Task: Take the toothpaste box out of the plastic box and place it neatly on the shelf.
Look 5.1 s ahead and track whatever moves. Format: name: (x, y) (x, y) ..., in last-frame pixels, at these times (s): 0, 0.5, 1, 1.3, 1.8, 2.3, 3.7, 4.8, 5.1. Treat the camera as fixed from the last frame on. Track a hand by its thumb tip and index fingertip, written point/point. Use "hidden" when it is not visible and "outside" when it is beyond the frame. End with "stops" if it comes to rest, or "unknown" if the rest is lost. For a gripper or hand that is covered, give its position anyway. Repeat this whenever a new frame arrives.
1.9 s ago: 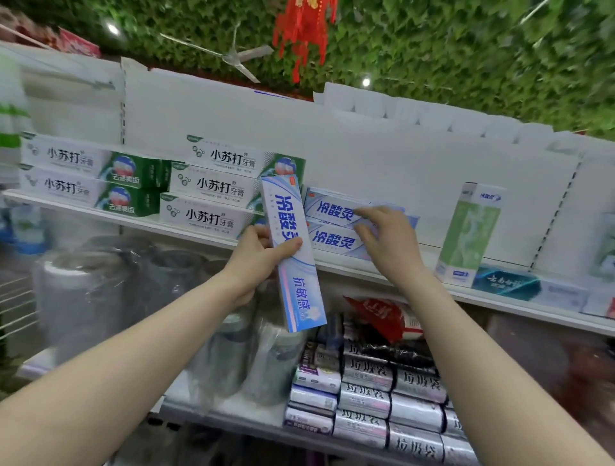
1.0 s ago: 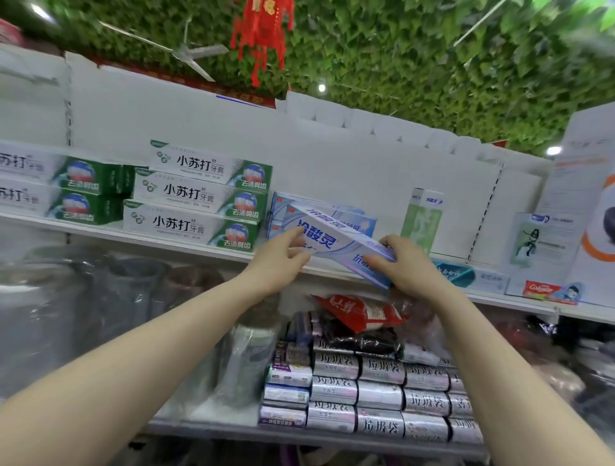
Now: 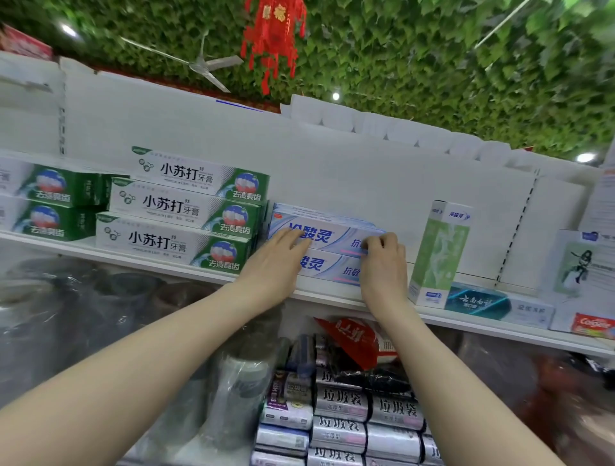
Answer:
left hand: (298, 259)/(309, 230) (314, 264)/(304, 232) (322, 261)/(301, 237) (322, 262)/(305, 235) (284, 281)/(289, 259) (186, 380)/(201, 363) outside outside outside
right hand: (375, 265)/(368, 248) (358, 258)/(358, 255) (349, 248)/(352, 256) (348, 253)/(352, 255) (315, 281)/(321, 273) (231, 382)/(245, 358) outside outside outside

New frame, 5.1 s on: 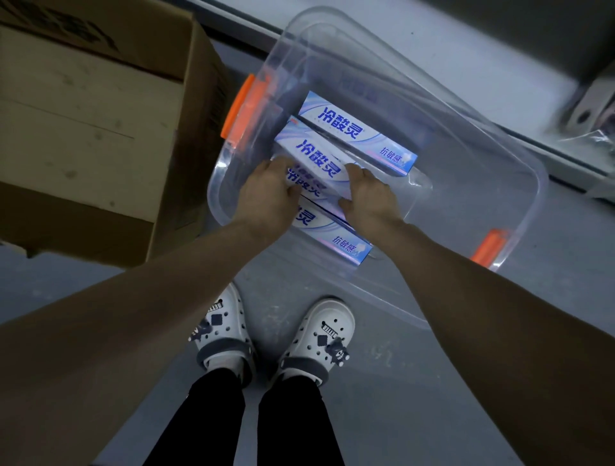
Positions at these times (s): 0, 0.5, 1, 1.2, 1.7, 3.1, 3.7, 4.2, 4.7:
blue and white toothpaste box: (320, 171) (324, 166) (314, 161) (306, 168) (324, 180) hidden hidden hidden hidden
blue and white toothpaste box: (325, 228) (325, 228) (336, 230) (336, 221) (416, 184) hidden hidden hidden hidden
left hand: (295, 183)/(291, 161) (330, 166)/(320, 163) (316, 149)/(308, 147) (310, 153)/(300, 155) (330, 170)/(308, 168) unknown
right hand: (343, 198)/(350, 168) (347, 175)/(329, 181) (319, 243)/(327, 210) (337, 221)/(341, 196) (410, 209)/(409, 204) unknown

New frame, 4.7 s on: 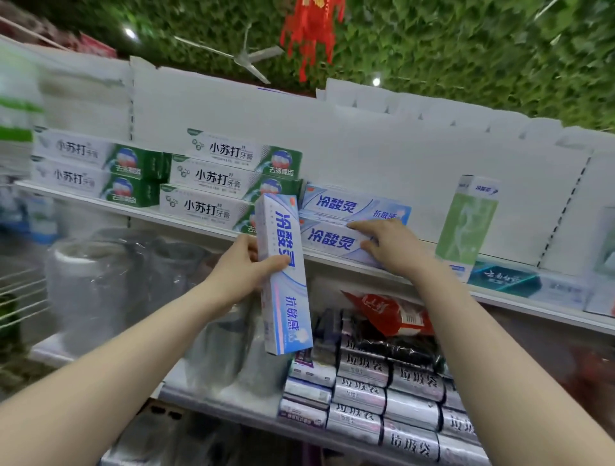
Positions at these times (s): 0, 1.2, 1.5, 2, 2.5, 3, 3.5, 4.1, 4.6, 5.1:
blue and white toothpaste box: (284, 274) (344, 235) (367, 216) (352, 211) (358, 209) (357, 209) (357, 209) (359, 210) (352, 210) hidden
blue and white toothpaste box: (348, 242) (376, 226) (376, 226) (376, 226) (376, 226) (355, 224) (351, 232) (351, 241) (349, 241) hidden
left hand: (290, 261)/(269, 249) (315, 212)/(282, 194) (315, 213)/(313, 194) (316, 224)/(313, 201) (325, 220)/(316, 200) (316, 233)/(309, 207) (296, 233)/(303, 205) (295, 239)/(304, 204) (269, 296)/(282, 276) (152, 398)/(167, 380)
right hand: (364, 241)/(348, 224) (382, 263)/(386, 254) (404, 227)/(409, 208) (399, 233)/(402, 206) (396, 225)/(395, 231) (390, 232)/(414, 225) (379, 232)/(403, 226) (381, 241)/(405, 219) (317, 290)/(322, 262) (197, 430)/(205, 398)

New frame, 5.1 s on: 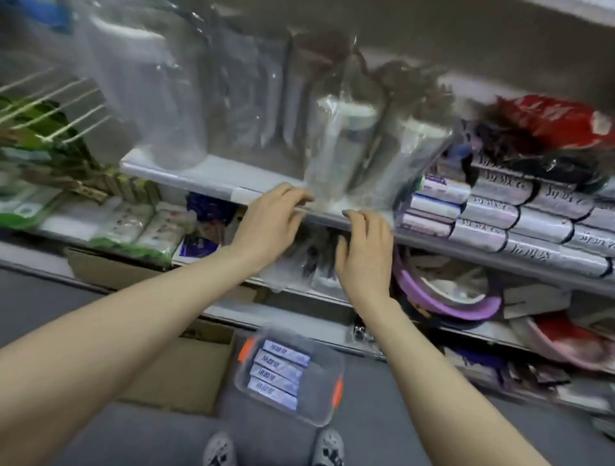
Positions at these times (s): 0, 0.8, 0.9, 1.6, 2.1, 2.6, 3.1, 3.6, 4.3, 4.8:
blue and white toothpaste box: (279, 366) (279, 366) (279, 366) (279, 366) (273, 365) (277, 362) (270, 375) (270, 379) (272, 373) (279, 355)
blue and white toothpaste box: (286, 353) (286, 353) (286, 353) (286, 353) (281, 357) (280, 363) (280, 368) (276, 367) (294, 368) (302, 353)
left hand: (299, 214)/(309, 197) (262, 342)/(267, 332) (261, 353)/(265, 342) (272, 374)/(271, 363) (270, 376)/(269, 366) (284, 370)/(276, 371) (278, 374)/(272, 373) (277, 376)/(271, 378) (277, 371)/(272, 370) (286, 356)/(281, 350)
right hand: (345, 243)/(349, 215) (299, 377)/(296, 358) (299, 389)/(297, 369) (300, 377)/(298, 362) (305, 373)/(300, 373) (296, 382)/(298, 372) (290, 374)/(291, 370) (275, 376)/(282, 365) (290, 373)/(297, 368) (299, 351)/(309, 353)

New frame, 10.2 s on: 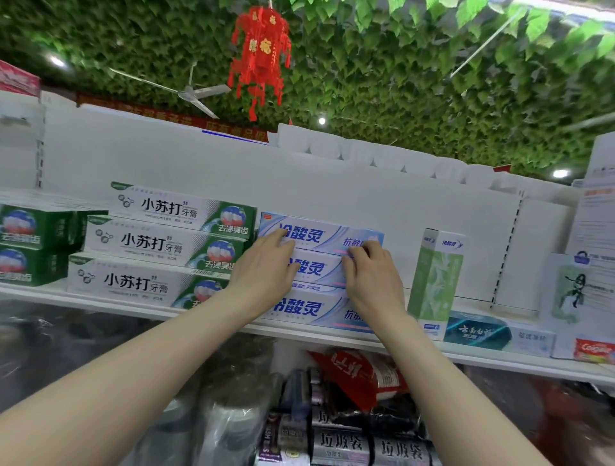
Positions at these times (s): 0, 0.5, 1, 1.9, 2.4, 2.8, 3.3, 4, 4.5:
blue and white toothpaste box: (321, 237) (321, 236) (324, 238) (261, 260) hidden hidden hidden hidden hidden
left hand: (297, 258)/(291, 241) (312, 264)/(295, 237) (311, 265)/(294, 239) (119, 419)/(137, 397) outside outside outside outside outside
right hand: (349, 257)/(351, 255) (342, 253)/(347, 252) (338, 256)/(346, 251) (175, 425)/(190, 401) outside outside outside outside outside

